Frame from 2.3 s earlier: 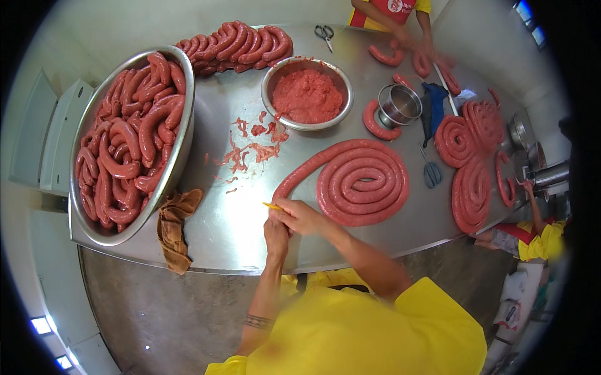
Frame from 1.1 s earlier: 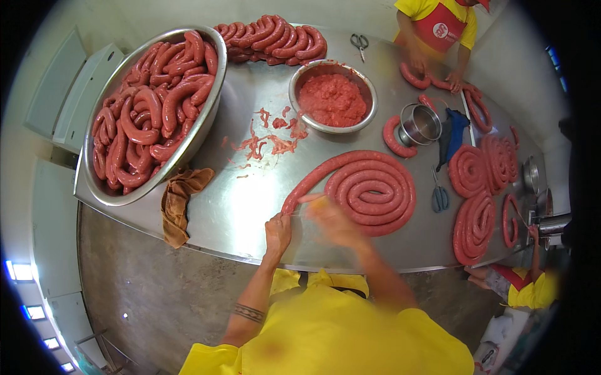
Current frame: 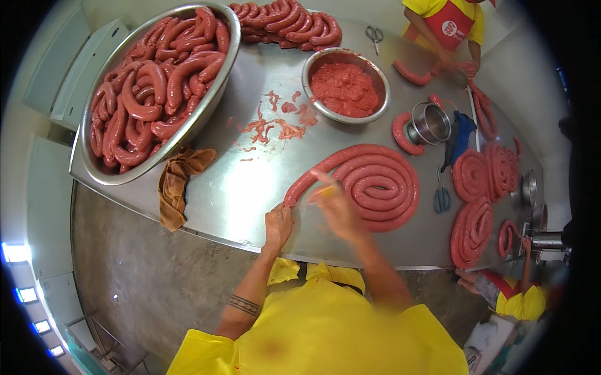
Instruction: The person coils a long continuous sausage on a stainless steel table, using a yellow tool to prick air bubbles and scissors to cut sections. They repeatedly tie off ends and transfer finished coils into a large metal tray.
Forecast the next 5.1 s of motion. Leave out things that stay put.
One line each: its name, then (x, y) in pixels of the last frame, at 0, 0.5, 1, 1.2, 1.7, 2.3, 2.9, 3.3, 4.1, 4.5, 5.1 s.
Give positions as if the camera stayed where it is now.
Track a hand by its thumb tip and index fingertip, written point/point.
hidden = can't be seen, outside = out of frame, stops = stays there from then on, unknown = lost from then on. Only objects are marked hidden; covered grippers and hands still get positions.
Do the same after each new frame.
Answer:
long coiled sausage: (372, 187) (372, 188) (371, 189) (374, 191) (366, 190) (371, 189) (373, 190) (373, 190) (356, 185) (352, 174) (356, 178)
yellow twine needle tool: (325, 192) (436, 231) (278, 225) (364, 190) (492, 242) (439, 195) (330, 247) (442, 225) (389, 159) (413, 211) (357, 272)
blue-handled scissors: (441, 195) (441, 195) (441, 195) (441, 195) (441, 195) (441, 192) (339, 255) (441, 222) (449, 220) stops
left hand: (286, 208)/(288, 211) (276, 202)/(281, 209) (272, 206)/(278, 207) (291, 215)/(286, 218) (259, 213)/(257, 220) (288, 240)/(291, 244) (297, 245)/(298, 249) (285, 135)/(274, 125) (339, 225)/(323, 220) (321, 191)/(317, 186) (320, 204)/(329, 209)
right hand: (331, 189)/(326, 176) (436, 228)/(432, 226) (290, 222)/(280, 212) (358, 187)/(353, 181) (497, 231)/(494, 230) (431, 205)/(437, 202) (327, 256)/(330, 268) (433, 229)/(434, 228) (382, 167)/(390, 157) (414, 208)/(409, 205) (364, 276)/(356, 272)

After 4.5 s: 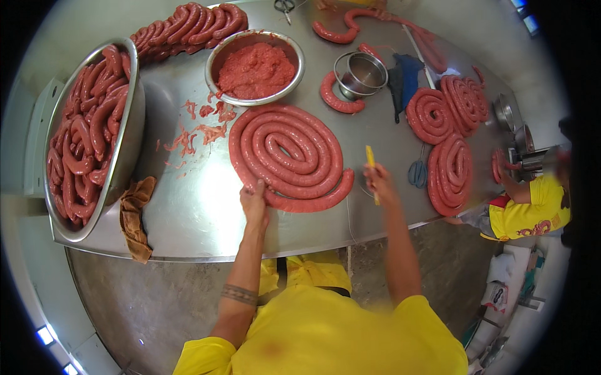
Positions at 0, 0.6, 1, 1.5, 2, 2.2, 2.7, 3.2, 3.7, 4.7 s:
long coiled sausage: (287, 155) (289, 159) (278, 167) (289, 160) (285, 163) (280, 165) (277, 165) (279, 172) (272, 176) (280, 174)
yellow twine needle tool: (373, 172) (325, 255) (251, 93) (424, 153) (216, 219) (233, 196) (271, 176) (393, 121) (201, 241) (318, 136)
left hand: (264, 181)/(260, 178) (263, 196)/(275, 198) (250, 207)/(263, 216) (245, 202)/(253, 201) (225, 218)/(225, 216) (227, 216)/(228, 219) (212, 224)/(216, 223) (217, 223)/(218, 224) (208, 238)/(206, 237) (263, 247)/(270, 249)
right hand: (372, 169)/(367, 166) (332, 258)/(325, 255) (252, 81)/(245, 83) (426, 150)/(418, 144) (233, 221)/(218, 220) (257, 194)/(245, 188) (277, 187)/(270, 178) (367, 111)/(365, 117) (219, 224)/(210, 220) (307, 148)/(314, 138)

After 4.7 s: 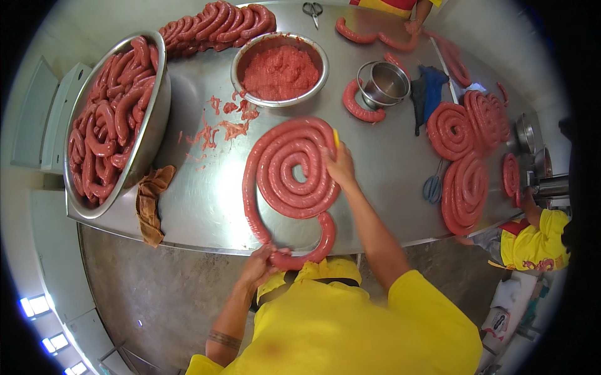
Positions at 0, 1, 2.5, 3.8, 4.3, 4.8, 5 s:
long coiled sausage: (296, 175) (275, 181) (299, 189) (290, 188) stops
yellow twine needle tool: (337, 142) (412, 117) (390, 273) (356, 201) (400, 255) (467, 204) (411, 240)
left hand: (272, 245)/(279, 248) (333, 221)/(336, 223) (354, 210)/(355, 213) (352, 204)/(355, 203) (357, 208)/(357, 212) (358, 227)/(356, 227) (352, 237)/(353, 234)
right hand: (325, 152)/(333, 143) (410, 110)/(400, 106) (390, 268)/(392, 258) (369, 207)/(367, 200) (403, 244)/(403, 238) (469, 190)/(462, 194) (459, 226)/(456, 233)

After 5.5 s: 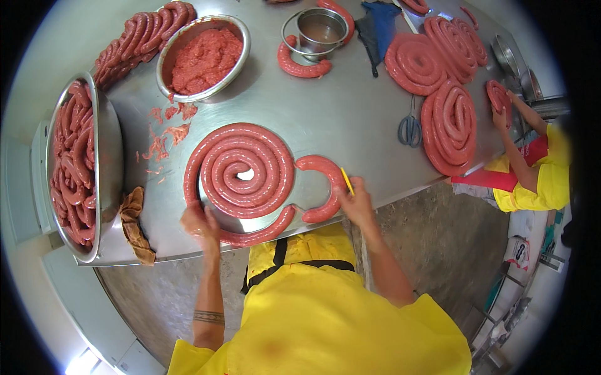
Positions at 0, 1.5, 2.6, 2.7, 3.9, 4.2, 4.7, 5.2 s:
long coiled sausage: (244, 175) (255, 169) (257, 173) (258, 174) (241, 182) (241, 176) (232, 188) (247, 179)
yellow twine needle tool: (347, 183) (297, 239) (297, 195) (288, 190) (214, 180) (167, 214) (217, 180) (286, 68)
left hand: (216, 206)/(207, 203) (218, 201)/(230, 201) (205, 214)/(209, 211) (208, 216)/(211, 212) (194, 228)/(194, 226) (198, 224)/(201, 223) (185, 231)/(188, 231) (204, 223)/(207, 225)
right hand: (347, 189)/(357, 184) (300, 246)/(306, 244) (298, 203)/(291, 192) (289, 199)/(283, 188) (221, 188)/(212, 175) (177, 217)/(173, 213) (228, 186)/(214, 178) (265, 48)/(270, 62)

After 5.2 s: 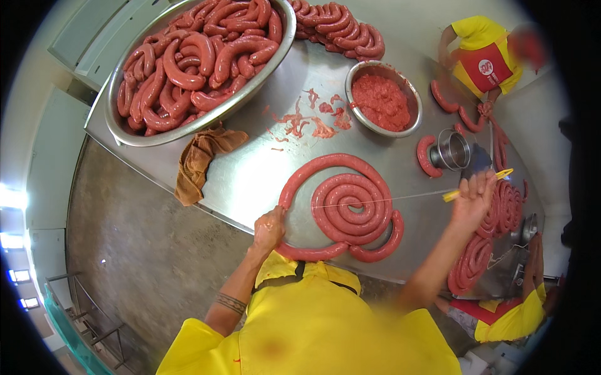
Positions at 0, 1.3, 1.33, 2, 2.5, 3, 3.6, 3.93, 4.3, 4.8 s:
long coiled sausage: (348, 206) (347, 210) (346, 210) (343, 206) (345, 209) (353, 222) (349, 222) (354, 222) (355, 223) (350, 222)
yellow twine needle tool: (477, 185) (387, 262) (390, 256) (374, 137) (480, 245) (373, 295) (407, 235) (483, 277) (414, 251) (486, 283)
left hand: (281, 211)/(281, 214) (277, 218)/(283, 224) (277, 222)/(283, 228) (329, 250)/(325, 245) (361, 262)/(358, 265) (378, 239)/(377, 244) (383, 236)/(378, 241) (385, 238)/(382, 238) (379, 234)/(376, 237) (384, 240)/(379, 241)
right hand: (477, 169)/(473, 175) (388, 248)/(393, 250) (386, 245)/(392, 246) (374, 150)/(372, 147) (486, 241)/(482, 239) (369, 306)/(370, 297) (406, 238)/(407, 230) (488, 278)/(481, 282) (410, 253)/(414, 245) (481, 273)/(476, 272)

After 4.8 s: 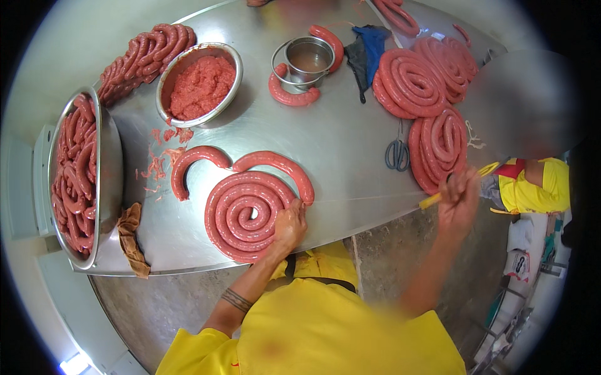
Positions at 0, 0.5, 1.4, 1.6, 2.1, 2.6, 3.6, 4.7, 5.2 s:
long coiled sausage: (251, 213) (250, 211) (252, 212) (252, 212) (253, 211) (252, 212) (277, 161) (257, 176) (256, 181)
yellow twine needle tool: (458, 186) (281, 208) (314, 171) (327, 170) (411, 144) (416, 118) (386, 180) (325, 232) (179, 238)
left hand: (301, 204)/(299, 208) (286, 207)/(290, 202) (297, 219)/(300, 224) (302, 220)/(301, 220) (305, 226)/(304, 232) (298, 242)/(296, 241) (230, 190)/(237, 199) (207, 215)/(212, 214) (201, 227)/(200, 220)
right hand: (442, 177)/(432, 179) (297, 206)/(292, 198) (321, 185)/(320, 181) (331, 176)/(334, 174) (428, 121)/(417, 125) (408, 100)/(400, 98) (383, 183)/(384, 177) (318, 223)/(314, 223) (183, 241)/(178, 235)

